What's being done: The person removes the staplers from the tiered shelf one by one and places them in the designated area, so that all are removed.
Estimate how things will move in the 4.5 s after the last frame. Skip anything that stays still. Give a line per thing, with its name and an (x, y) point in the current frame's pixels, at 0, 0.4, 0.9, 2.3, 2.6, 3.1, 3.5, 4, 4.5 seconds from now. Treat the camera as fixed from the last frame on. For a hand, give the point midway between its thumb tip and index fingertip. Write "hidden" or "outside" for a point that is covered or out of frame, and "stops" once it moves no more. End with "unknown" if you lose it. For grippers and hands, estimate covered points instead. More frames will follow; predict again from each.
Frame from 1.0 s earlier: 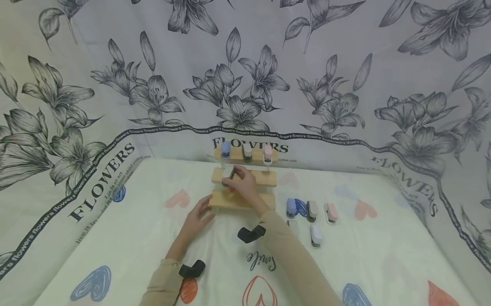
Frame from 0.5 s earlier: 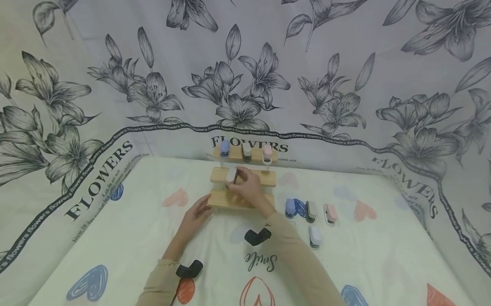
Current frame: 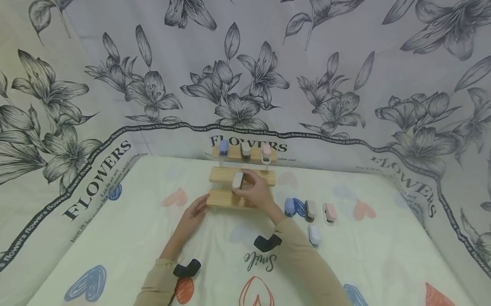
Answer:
off-white stapler: (238, 179) (252, 182) (272, 195) (335, 232) (337, 236) (338, 239) stops
right hand: (231, 180) (245, 181) (265, 193) (329, 229) (332, 233) (334, 237) (334, 236) (343, 214) (302, 175)

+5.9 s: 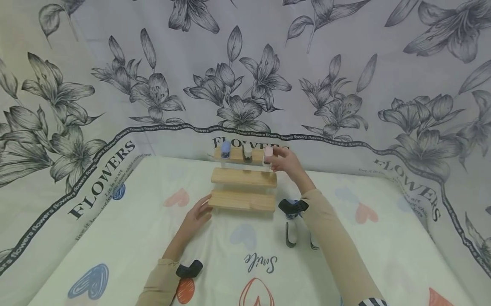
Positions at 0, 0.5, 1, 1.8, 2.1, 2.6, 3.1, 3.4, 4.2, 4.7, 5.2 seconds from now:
pink stapler: (268, 155) (272, 160) (278, 170) (296, 217) (298, 241) (295, 262) stops
right hand: (264, 152) (266, 158) (273, 167) (291, 217) (292, 241) (291, 263) (289, 265) (288, 265) (298, 260) (285, 197) (262, 165)

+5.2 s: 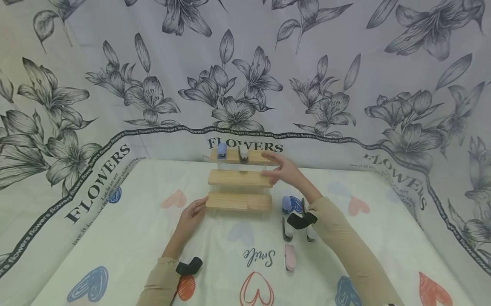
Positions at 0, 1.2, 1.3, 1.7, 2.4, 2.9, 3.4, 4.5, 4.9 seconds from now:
off-white stapler: (244, 152) (244, 154) (245, 155) (250, 161) (277, 185) (296, 207) (306, 237) (314, 258) (315, 259)
right hand: (257, 163) (239, 152) (239, 153) (243, 159) (272, 183) (293, 204) (303, 236) (311, 259) (311, 259)

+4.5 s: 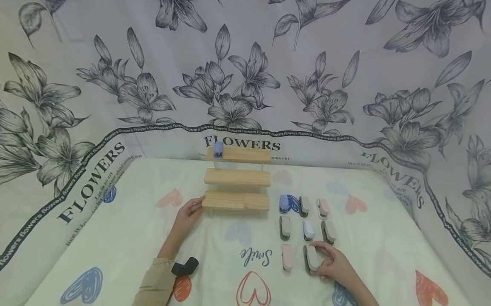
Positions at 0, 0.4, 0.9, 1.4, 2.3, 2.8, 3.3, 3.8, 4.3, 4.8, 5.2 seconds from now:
blue stapler: (219, 149) (219, 149) (219, 149) (219, 149) (219, 149) (219, 149) (219, 149) (218, 151) (217, 151) (222, 154) (237, 159)
right hand: (308, 259) (308, 259) (310, 260) (308, 261) (303, 217) (266, 168) (235, 154) (217, 148) (211, 147) (214, 153) (229, 157)

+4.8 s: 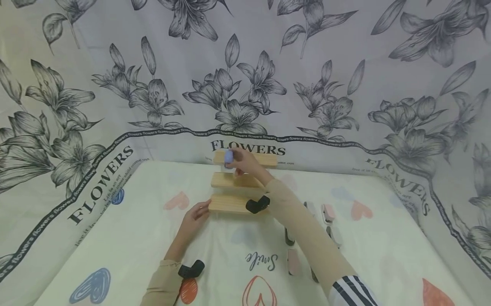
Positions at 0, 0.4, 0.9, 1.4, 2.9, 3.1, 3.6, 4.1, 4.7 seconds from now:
blue stapler: (229, 158) (244, 163) (258, 175) (278, 189) (326, 233) (331, 241) (339, 258) (342, 264) (341, 265)
right hand: (221, 157) (237, 161) (250, 172) (271, 188) (322, 234) (328, 242) (335, 259) (339, 264) (337, 266)

